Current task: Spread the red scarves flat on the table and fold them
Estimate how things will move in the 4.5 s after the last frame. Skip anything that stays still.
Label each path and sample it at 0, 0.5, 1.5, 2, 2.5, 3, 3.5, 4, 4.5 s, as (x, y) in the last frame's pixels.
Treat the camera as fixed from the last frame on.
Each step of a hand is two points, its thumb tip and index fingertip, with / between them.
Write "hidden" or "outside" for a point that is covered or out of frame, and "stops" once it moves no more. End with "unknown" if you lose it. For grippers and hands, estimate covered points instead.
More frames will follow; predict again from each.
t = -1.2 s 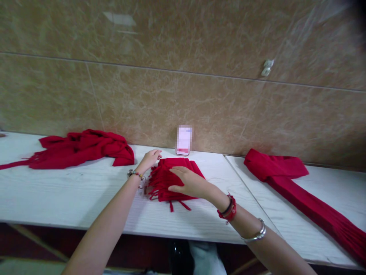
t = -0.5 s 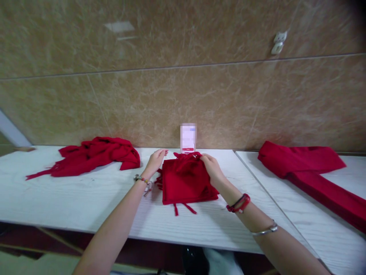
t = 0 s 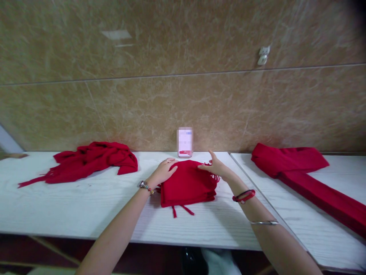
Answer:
red fringed scarf: (188, 183) (192, 179) (165, 186) (166, 188) (167, 188) (164, 186) stops
left hand: (176, 166)/(179, 162) (163, 163)/(169, 153) (117, 181)/(121, 161) (167, 181)/(166, 172) (171, 178)/(169, 170) (208, 180)/(207, 171) stops
right hand: (199, 167)/(207, 152) (224, 162)/(216, 157) (236, 166)/(228, 163) (188, 182)/(185, 173) (232, 170)/(227, 165) (247, 183)/(244, 185) (229, 172)/(225, 173) (231, 169)/(222, 167) (231, 168)/(224, 167)

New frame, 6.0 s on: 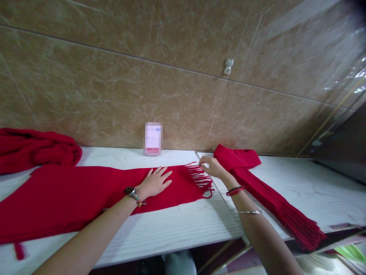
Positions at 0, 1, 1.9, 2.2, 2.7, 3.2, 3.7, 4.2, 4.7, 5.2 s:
right hand: (203, 168)/(198, 169) (214, 180)/(211, 183) (222, 182)/(221, 187) (207, 188)/(205, 193) (207, 189)/(201, 191) (219, 189)/(215, 190) (212, 187)/(210, 191) (212, 182)/(210, 185) (187, 173)/(182, 166) (188, 168)/(185, 161)

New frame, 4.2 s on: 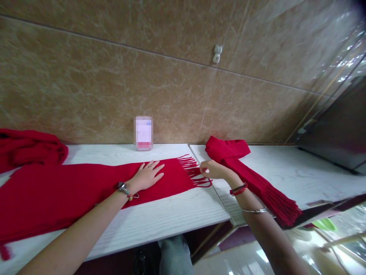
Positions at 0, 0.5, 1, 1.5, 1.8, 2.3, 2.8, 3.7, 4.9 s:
red fringed scarf: (110, 186) (109, 187) (109, 188) (107, 187) (103, 189) (100, 190) (98, 190) (119, 189) (122, 190)
right hand: (203, 173)/(201, 175) (179, 166)/(175, 159) (180, 161)/(178, 154) (192, 164)/(191, 156) (188, 180)/(184, 170) (180, 172)/(178, 161) (164, 173)/(164, 164) (163, 182)/(159, 172) (165, 183)/(161, 173)

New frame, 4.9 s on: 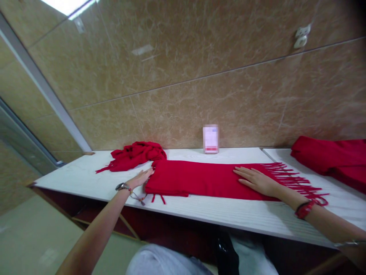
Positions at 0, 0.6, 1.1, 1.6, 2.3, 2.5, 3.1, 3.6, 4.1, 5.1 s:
red fringed scarf: (201, 180) (195, 182) (194, 182) (190, 183) (185, 182) (183, 181) (182, 180) (185, 181) (192, 179) (194, 179)
left hand: (152, 170)/(156, 172) (133, 180)/(138, 174) (147, 178)/(147, 170) (152, 176)/(151, 167) (173, 178)/(174, 170) (173, 176)/(174, 169) (197, 173)/(198, 166) (196, 172)/(198, 165) (245, 184)/(246, 175) (241, 180)/(243, 173)
right hand: (239, 181)/(232, 172) (252, 183)/(243, 173) (232, 180)/(225, 168) (224, 182)/(217, 172) (257, 180)/(249, 173) (274, 177)/(265, 171) (240, 172)/(236, 166) (278, 166)/(274, 158) (307, 194)/(294, 182) (314, 193)/(302, 182)

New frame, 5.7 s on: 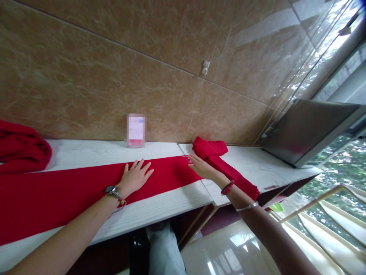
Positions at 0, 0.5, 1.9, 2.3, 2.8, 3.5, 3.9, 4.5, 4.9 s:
red fringed scarf: (100, 189) (95, 191) stops
left hand: (151, 171)/(150, 163) (152, 172)/(152, 164) (162, 188)/(170, 190) (162, 194)/(175, 192) (166, 194)/(172, 188) (162, 189)/(167, 190) (165, 192)/(170, 193) (160, 192)/(168, 181) (162, 193)/(158, 173)
right hand: (188, 167)/(185, 160) (181, 173)/(177, 165) (187, 182)/(184, 183) (194, 183)/(188, 185) (183, 189)/(177, 188) (179, 184)/(178, 188) (183, 189)/(177, 189) (177, 183)/(172, 179) (184, 185)/(178, 178)

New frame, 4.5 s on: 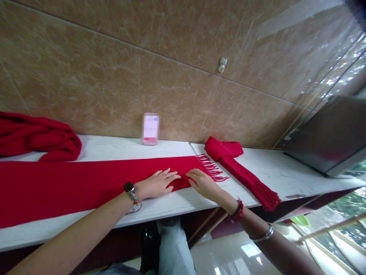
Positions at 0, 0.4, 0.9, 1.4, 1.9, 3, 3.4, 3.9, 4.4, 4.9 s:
left hand: (173, 188)/(180, 179) (175, 189)/(171, 170) (174, 189)/(165, 167) (174, 189)/(165, 167) (174, 190)/(164, 167) (174, 190)/(165, 168) (172, 193)/(181, 180) (178, 191)/(184, 177) (178, 184)/(180, 187) (174, 183)/(183, 187)
right hand: (189, 181)/(184, 177) (196, 184)/(190, 177) (173, 174)/(169, 164) (191, 163)/(189, 157) (187, 162)/(184, 158) (205, 174)/(202, 168) (195, 185)/(187, 180) (200, 180)/(196, 181) (202, 178)/(200, 181) (208, 176)/(205, 182)

